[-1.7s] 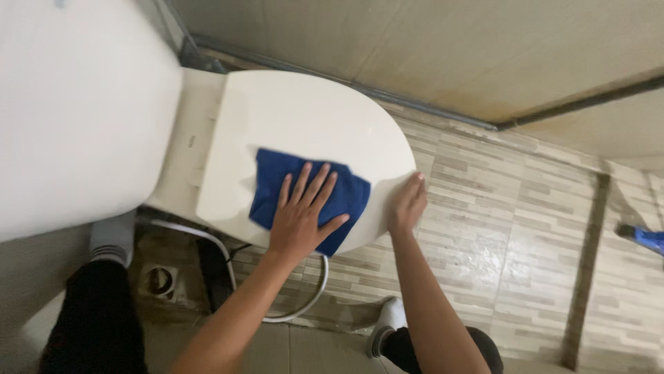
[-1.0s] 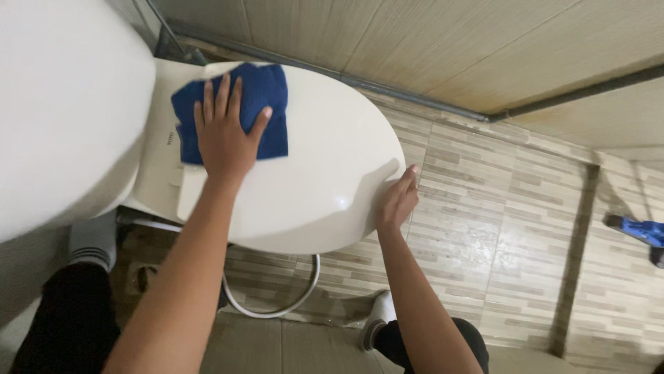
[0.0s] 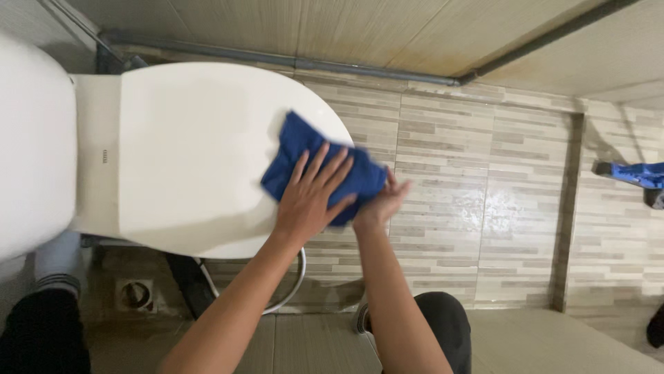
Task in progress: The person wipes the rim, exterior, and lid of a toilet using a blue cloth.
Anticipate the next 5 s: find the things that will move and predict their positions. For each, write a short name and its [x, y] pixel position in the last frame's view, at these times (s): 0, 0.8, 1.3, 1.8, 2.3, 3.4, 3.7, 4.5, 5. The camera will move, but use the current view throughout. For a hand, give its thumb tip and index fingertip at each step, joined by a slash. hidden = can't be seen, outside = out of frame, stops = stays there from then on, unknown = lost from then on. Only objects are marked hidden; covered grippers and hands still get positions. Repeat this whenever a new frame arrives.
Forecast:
blue cloth: [324, 171] [201, 168] [184, 105] [172, 214] [176, 210] [260, 214] [281, 210] [140, 200] [263, 218]
left hand: [357, 196]/[350, 155] [244, 186]/[223, 143] [211, 104]/[176, 69] [200, 215]/[164, 185] [207, 211]/[171, 183] [299, 238]/[284, 194] [312, 249]/[312, 201] [151, 204]/[103, 186] [276, 249]/[287, 214]
right hand: [413, 184]/[388, 166] [355, 172]/[384, 173] [353, 169]/[380, 171] [353, 172]/[380, 172] [353, 167]/[380, 168] [370, 202]/[369, 197] [342, 215]/[357, 196] [325, 222]/[335, 203] [304, 236]/[312, 216]

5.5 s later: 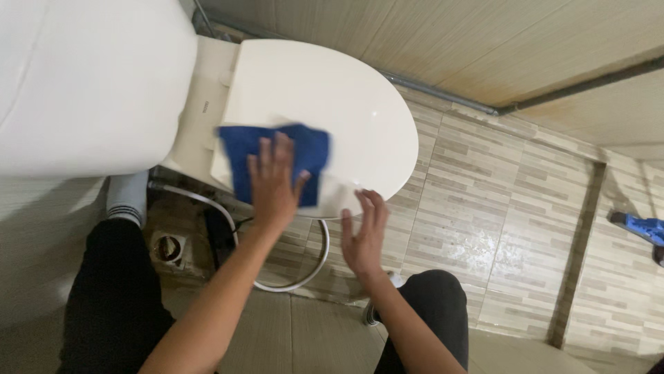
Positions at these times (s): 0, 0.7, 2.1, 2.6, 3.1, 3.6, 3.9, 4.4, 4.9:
blue cloth: [274, 163] [380, 139] [344, 188] [262, 109] [388, 130] [260, 189] [254, 96] [246, 160] [386, 129]
left hand: [311, 172]/[294, 139] [288, 169]/[279, 146] [270, 153]/[260, 144] [247, 146]/[233, 133] [242, 145]/[230, 136] [160, 165]/[172, 161] [149, 158]/[164, 154] [166, 146]/[179, 145] [212, 146]/[208, 147]
right hand: [343, 209]/[355, 190] [365, 158]/[384, 135] [313, 215]/[328, 190] [239, 147]/[240, 113] [368, 151]/[382, 128] [236, 222]/[234, 190] [227, 121]/[235, 86] [226, 198]/[218, 168] [371, 143]/[383, 116]

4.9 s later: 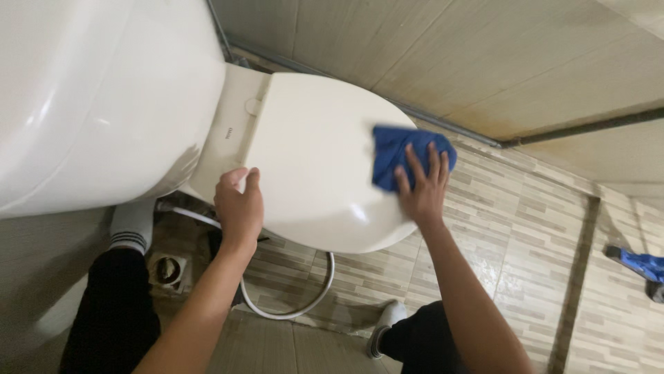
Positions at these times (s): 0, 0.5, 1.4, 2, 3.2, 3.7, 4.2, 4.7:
blue cloth: [411, 158] [284, 144] [282, 161] [373, 183] [359, 210] [366, 212] [406, 136] [396, 216]
left hand: [255, 169]/[246, 170] [250, 158]/[239, 152] [320, 158]/[303, 128] [407, 211]/[411, 180] [343, 200]/[331, 170] [356, 199]/[339, 175] [310, 182]/[299, 174] [331, 193]/[319, 185]
right hand: [396, 170]/[408, 146] [259, 177]/[257, 144] [418, 170]/[426, 159] [442, 180]/[439, 168] [328, 239]/[336, 199] [358, 243]/[367, 210] [384, 156]/[409, 131] [380, 244]/[393, 222]

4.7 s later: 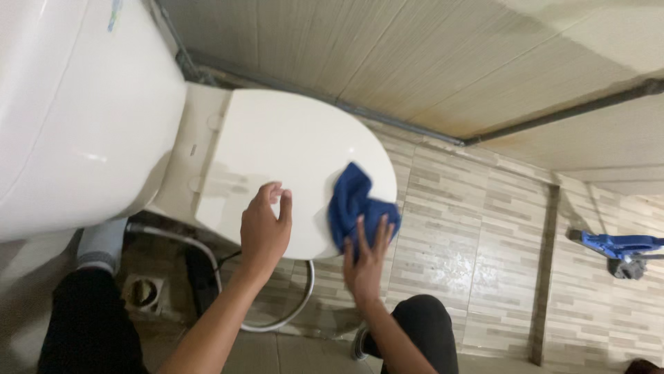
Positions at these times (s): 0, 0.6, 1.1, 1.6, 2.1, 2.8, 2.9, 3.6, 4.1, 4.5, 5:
blue cloth: [360, 211] [372, 142] [236, 105] [235, 169] [323, 102] [375, 222] [361, 231] [299, 95] [263, 211] [292, 232] [235, 183]
left hand: [289, 190]/[280, 184] [275, 191]/[269, 183] [200, 156]/[201, 153] [197, 160]/[194, 158] [212, 156]/[208, 153] [210, 163]/[205, 160] [206, 163]/[202, 159] [174, 158]/[177, 153] [245, 182]/[231, 175] [311, 245]/[300, 212] [245, 182]/[225, 157]
right hand: [347, 239]/[357, 217] [355, 157]/[373, 138] [222, 135]/[225, 116] [239, 217]/[225, 190] [317, 103]/[334, 91] [356, 225]/[385, 231] [336, 231]/[369, 239] [300, 90]/[316, 67] [261, 251]/[261, 235] [344, 193]/[346, 184] [339, 181]/[342, 174]

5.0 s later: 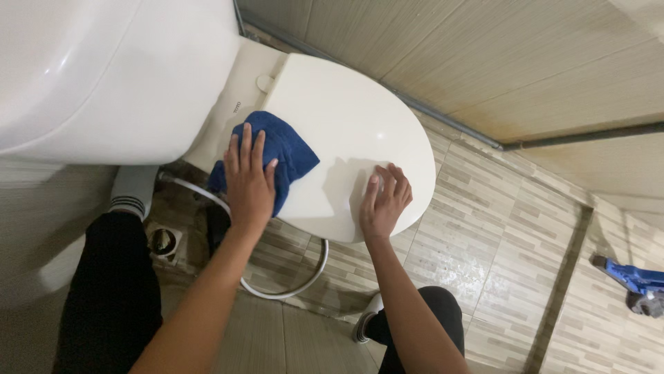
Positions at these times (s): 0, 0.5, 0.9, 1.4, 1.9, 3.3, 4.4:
blue cloth: [266, 162] [305, 204] [289, 159] [291, 156] [314, 191] [279, 178] [314, 208]
left hand: [276, 162]/[259, 133] [325, 217]/[336, 187] [308, 157]/[297, 126] [310, 154]/[298, 123] [346, 209]/[346, 175] [297, 192]/[286, 157] [337, 243]/[344, 200]
right hand: [375, 178]/[377, 170] [374, 181]/[375, 170] [366, 182]/[375, 171] [361, 180]/[376, 171] [366, 180]/[375, 170] [366, 176]/[376, 168] [373, 173]/[376, 164]

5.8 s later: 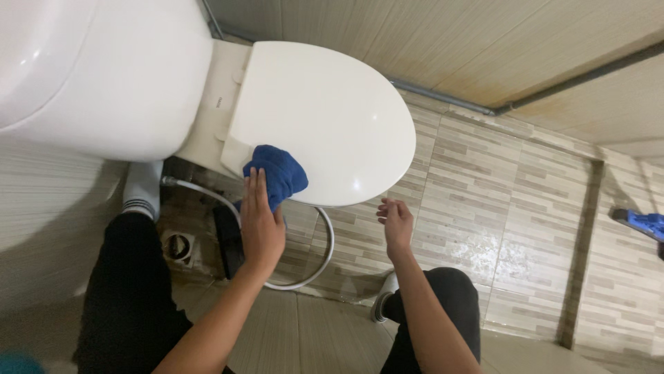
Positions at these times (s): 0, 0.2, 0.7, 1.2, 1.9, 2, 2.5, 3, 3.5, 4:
blue cloth: [276, 175] [296, 197] [339, 233] [311, 244] [292, 175] [288, 175] [295, 182] [284, 170] [296, 181] [229, 102]
white toilet lid: [315, 124] [315, 124] [314, 131] [289, 103] [119, 19] [122, 18] [102, 55] stops
left hand: [276, 203]/[259, 168] [286, 222]/[293, 190] [322, 245]/[318, 227] [310, 246]/[311, 226] [277, 193]/[266, 169] [276, 188]/[256, 161] [279, 170]/[295, 186] [247, 159]/[281, 155] [262, 159]/[289, 158] [180, 154]/[173, 139]
right hand: [391, 201]/[381, 202] [389, 197]/[381, 197] [392, 188]/[388, 188] [371, 168]/[366, 160] outside outside [315, 198]/[335, 177] [266, 211]/[286, 160] [337, 174]/[305, 171] [231, 107]/[241, 82]

